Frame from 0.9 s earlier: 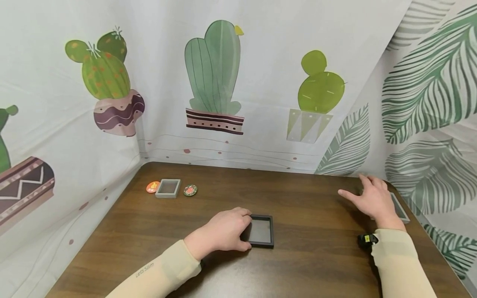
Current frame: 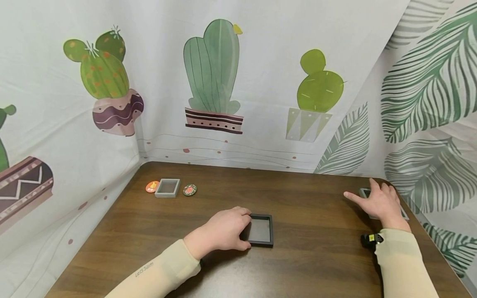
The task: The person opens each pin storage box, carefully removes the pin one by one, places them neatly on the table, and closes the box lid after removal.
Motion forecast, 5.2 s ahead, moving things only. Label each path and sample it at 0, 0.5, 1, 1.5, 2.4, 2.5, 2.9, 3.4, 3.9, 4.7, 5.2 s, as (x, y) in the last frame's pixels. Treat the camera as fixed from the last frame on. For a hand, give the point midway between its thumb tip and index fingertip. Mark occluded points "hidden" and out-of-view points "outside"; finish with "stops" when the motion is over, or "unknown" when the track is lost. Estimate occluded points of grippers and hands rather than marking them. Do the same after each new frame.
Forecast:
black square pin box: (259, 230) (259, 230) (259, 230) (259, 230) (259, 230) (259, 230) (258, 229) (246, 213) (228, 196) (214, 190) (212, 190)
left hand: (243, 235) (242, 235) (242, 234) (242, 234) (246, 230) (246, 229) (246, 229) (236, 212) (218, 196) (205, 190) (203, 190)
right hand: (354, 185) (355, 187) (359, 188) (364, 189) stops

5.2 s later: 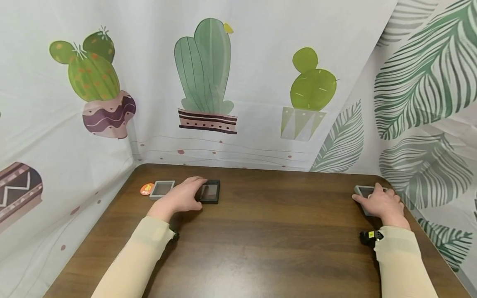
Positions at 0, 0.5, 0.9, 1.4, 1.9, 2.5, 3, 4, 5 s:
large gray hinged box with purple pin: (378, 202) (378, 202) (378, 202) (377, 202) (372, 200) (355, 197) (335, 195) (293, 210) (271, 231)

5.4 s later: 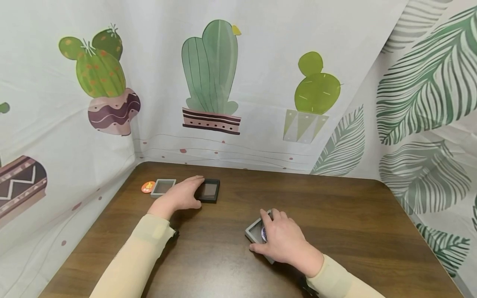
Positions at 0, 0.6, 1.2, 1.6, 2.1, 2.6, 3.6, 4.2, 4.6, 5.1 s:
large gray hinged box with purple pin: (270, 235) (268, 237) (271, 236) (271, 236) (271, 237) (270, 237) (263, 240) (259, 241) stops
left hand: (197, 190) (197, 190) (197, 189) (204, 184) (224, 202) (237, 227) (237, 230) (234, 224) stops
right hand: (251, 227) (250, 230) (254, 225) (258, 221) (261, 219) (262, 219) (258, 221) (258, 224) (258, 225) (254, 230)

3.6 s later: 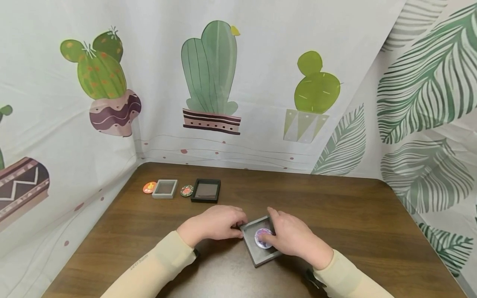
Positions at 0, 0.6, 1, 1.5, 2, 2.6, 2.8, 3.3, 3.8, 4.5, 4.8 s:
right hand: (259, 220) (258, 224) (258, 225) (255, 230) (257, 241) (254, 235) stops

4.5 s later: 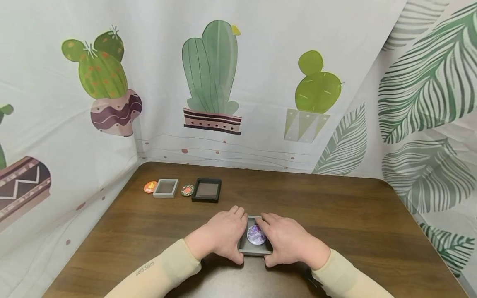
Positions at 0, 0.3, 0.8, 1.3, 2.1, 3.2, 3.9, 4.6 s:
right hand: (256, 236) (256, 236) (256, 235) (256, 234) (256, 234) (258, 228) (258, 224) (259, 222)

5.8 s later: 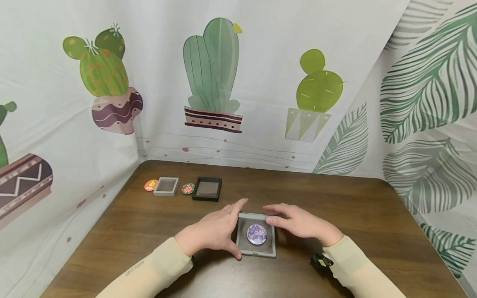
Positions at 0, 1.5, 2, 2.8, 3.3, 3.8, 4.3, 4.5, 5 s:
right hand: (261, 212) (267, 203) (268, 199) (262, 206) (265, 208) (265, 215) stops

